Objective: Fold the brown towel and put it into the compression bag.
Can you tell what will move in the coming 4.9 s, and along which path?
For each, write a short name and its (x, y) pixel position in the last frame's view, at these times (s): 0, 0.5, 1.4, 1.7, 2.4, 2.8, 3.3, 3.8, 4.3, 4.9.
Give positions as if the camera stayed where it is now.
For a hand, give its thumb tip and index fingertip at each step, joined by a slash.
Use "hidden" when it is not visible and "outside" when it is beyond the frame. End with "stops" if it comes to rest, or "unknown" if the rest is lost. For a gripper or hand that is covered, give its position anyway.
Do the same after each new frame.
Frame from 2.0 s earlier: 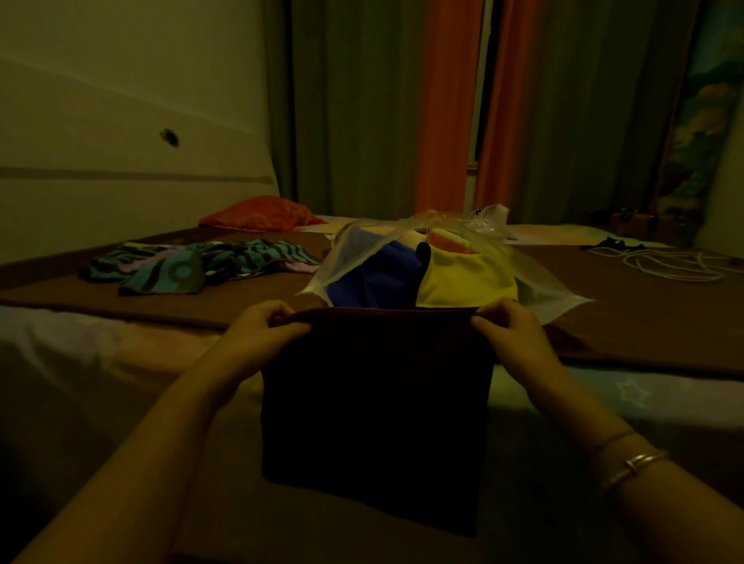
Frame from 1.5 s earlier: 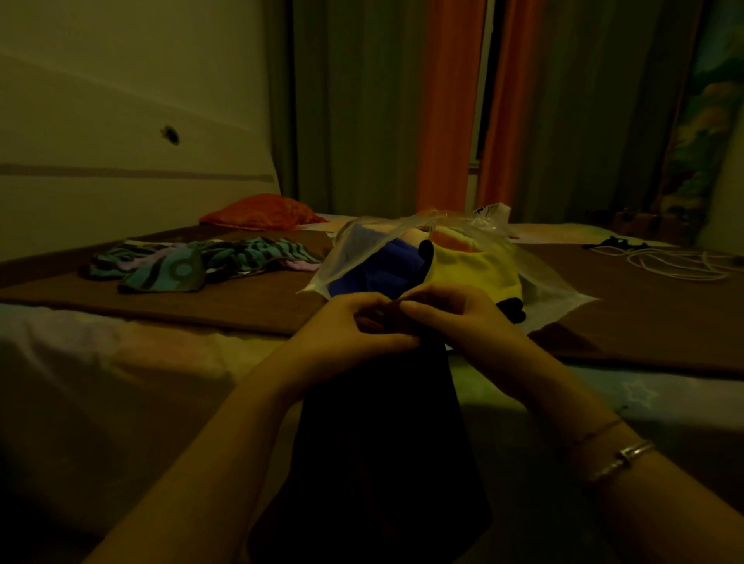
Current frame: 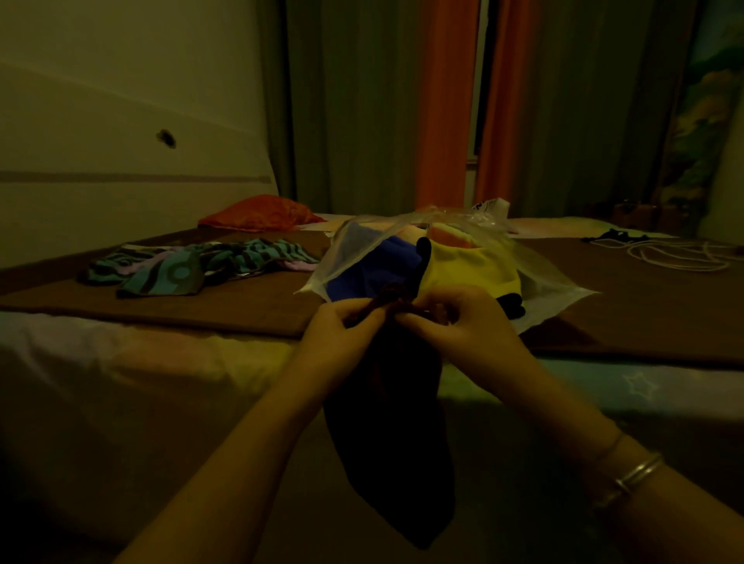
brown towel: (389, 419) (395, 416) (441, 411) (400, 391) (401, 381) (433, 359) (428, 319) (469, 279) (486, 267) (489, 272)
left hand: (392, 305)/(404, 306) (393, 323)/(411, 309) (408, 307)/(405, 291) (374, 272)/(374, 248) (365, 309)/(370, 286) (405, 326)/(391, 314) (404, 275)/(404, 286) (438, 321)/(432, 309) (438, 329)/(433, 316) (334, 308)/(352, 302)
right hand: (394, 313)/(400, 318) (385, 301)/(389, 310) (445, 264)/(467, 281) (441, 279)/(417, 298) (451, 321)/(437, 318) (443, 293)/(442, 256) (443, 283)/(439, 266) (469, 252)/(465, 239) (426, 300)/(432, 256) (393, 296)/(384, 287)

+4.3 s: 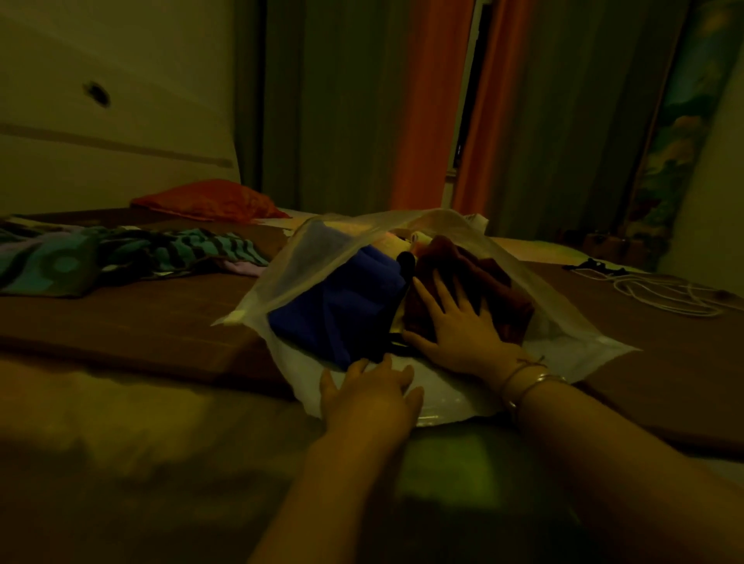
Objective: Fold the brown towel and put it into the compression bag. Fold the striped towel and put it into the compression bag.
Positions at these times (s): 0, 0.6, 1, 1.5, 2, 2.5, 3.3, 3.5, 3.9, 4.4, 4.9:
teal and brown striped towel: (99, 258) (99, 258) (99, 258) (99, 258) (38, 273) (145, 349) (164, 406) (167, 409) (163, 480) (135, 461) (139, 502)
left hand: (419, 382)/(412, 357) (263, 356)/(294, 348) outside outside (28, 369)/outside (88, 397)/(97, 402) (72, 483)/(103, 458) (98, 382)/(122, 396) (105, 419)/(118, 431) (42, 437)/(73, 426) outside
right hand: (404, 333)/(415, 275) (363, 340)/(350, 322) (47, 330)/(53, 315) (54, 293)/(66, 312) (70, 299)/(4, 376) (184, 373)/(165, 454) (194, 408)/(224, 326) (224, 414)/(236, 369) (131, 527)/(185, 536) (232, 402)/(242, 396) (400, 236)/(352, 240)

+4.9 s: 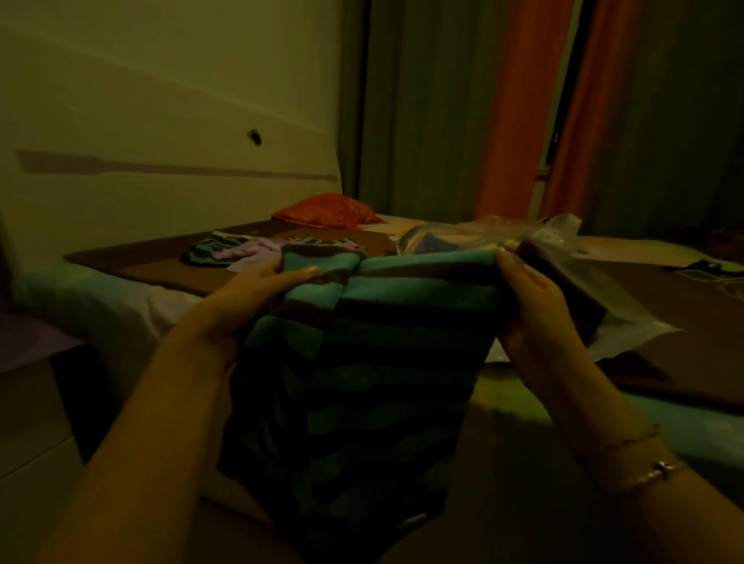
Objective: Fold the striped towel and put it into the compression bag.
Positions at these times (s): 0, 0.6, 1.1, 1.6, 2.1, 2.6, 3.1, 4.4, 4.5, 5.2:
teal and brown striped towel: (366, 372) (488, 408) (487, 418) (445, 415) (409, 409) (435, 430) (425, 432) (439, 436) (440, 439) (491, 441)
left hand: (323, 266)/(331, 261) (355, 264)/(349, 268) (504, 308)/(480, 301) (455, 276)/(462, 269) (398, 273)/(403, 268) (371, 321)/(407, 295) (361, 311)/(420, 292) (407, 302)/(391, 286) (438, 306)/(421, 282) (511, 306)/(511, 306)
right hand: (499, 251)/(475, 253) (684, 265)/(659, 271) (551, 294)/(530, 284) (489, 351)/(474, 343) (529, 391)/(538, 407) (532, 379)/(538, 374) (553, 406)/(578, 414) (544, 374)/(534, 363) (527, 355)/(516, 361) (497, 317)/(512, 317)

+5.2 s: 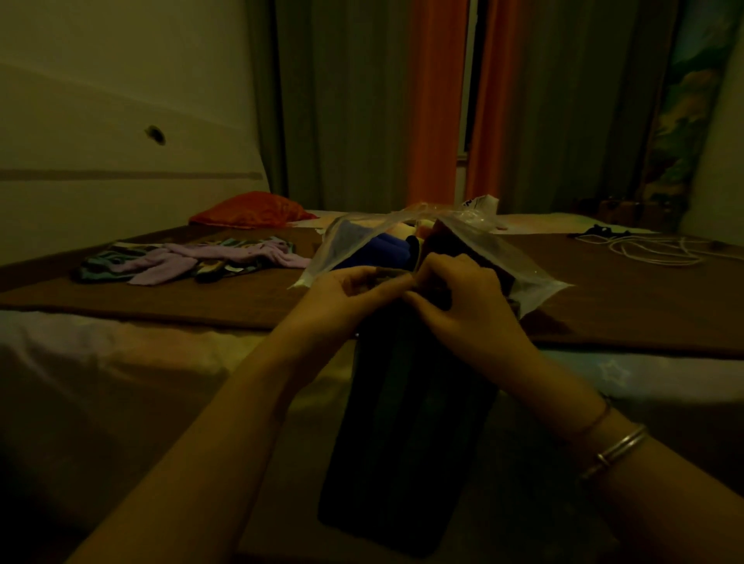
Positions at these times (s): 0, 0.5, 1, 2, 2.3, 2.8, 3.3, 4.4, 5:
teal and brown striped towel: (407, 419) (381, 414) (373, 386) (452, 341) (458, 384) (416, 344) (424, 327) (369, 284) (385, 264)
left hand: (406, 280)/(411, 280) (340, 296)/(345, 291) (344, 246)/(350, 233) (376, 274)/(429, 303) (393, 289)/(401, 293) (374, 282)/(364, 235) (382, 277)/(379, 257) (328, 272)/(325, 257) (316, 280)/(323, 305)
right hand: (398, 293)/(413, 291) (415, 335)/(427, 320) (415, 360)/(404, 335) (503, 277)/(474, 265) (499, 284)/(480, 278) (477, 307)/(469, 257) (479, 282)/(483, 262) (374, 228)/(375, 224) (341, 291)/(340, 262)

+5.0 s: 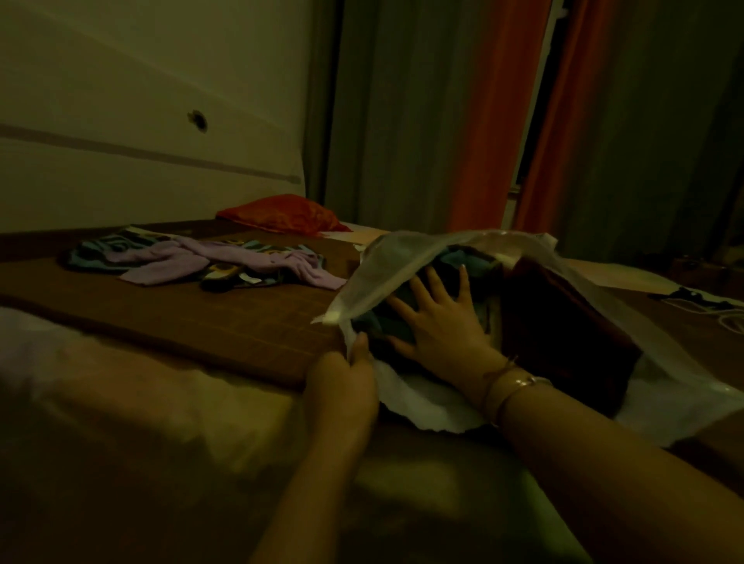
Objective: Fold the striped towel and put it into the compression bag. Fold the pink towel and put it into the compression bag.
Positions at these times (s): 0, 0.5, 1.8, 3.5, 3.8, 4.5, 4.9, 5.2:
teal and brown striped towel: (436, 302) (422, 293) (413, 284) stops
pink towel: (209, 258) (209, 258) (216, 258) (418, 485) (454, 555) (460, 535) outside outside
left hand: (358, 324)/(363, 365) (346, 329)/(354, 368) (166, 313)/(170, 294) unknown
right hand: (385, 338)/(387, 296) (369, 310)/(370, 275) (262, 279)/(273, 270) (518, 381)/(479, 371) (580, 402)/(525, 414) (690, 374)/(698, 346) (640, 379)/(601, 352) (546, 391)/(506, 355)

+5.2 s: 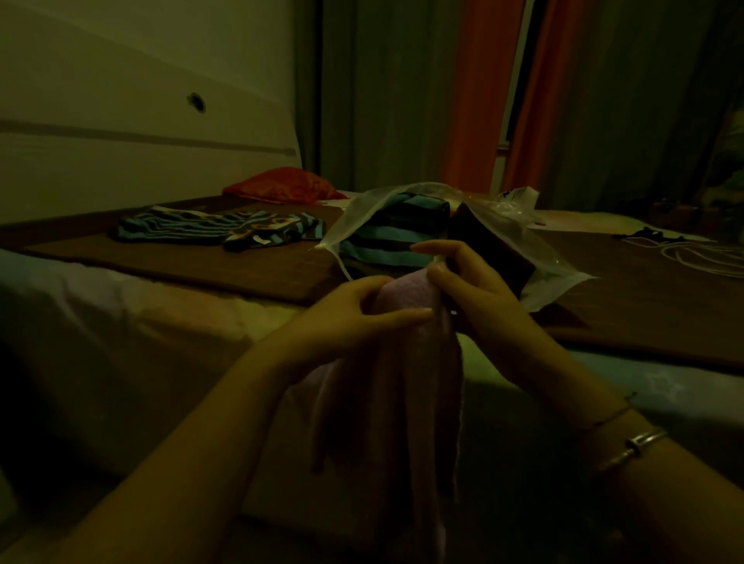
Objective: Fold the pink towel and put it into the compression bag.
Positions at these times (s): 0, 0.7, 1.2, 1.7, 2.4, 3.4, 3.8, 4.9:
pink towel: (395, 395) (376, 402) (330, 415) (334, 372) (320, 387) (321, 374) (318, 371) (376, 404)
left hand: (428, 310)/(420, 289) (372, 284)/(392, 277) (384, 294)/(387, 284) (310, 244)/(310, 241) (273, 243)/(265, 245) (274, 274)/(295, 282) (259, 265)/(267, 274) (403, 331)/(402, 337)
right hand: (432, 261)/(414, 246) (393, 372)/(378, 324) (368, 355)/(363, 328) (380, 386)/(383, 365) (424, 381)/(424, 379) (341, 405)/(349, 413) (372, 415)/(378, 408) (416, 311)/(421, 300)

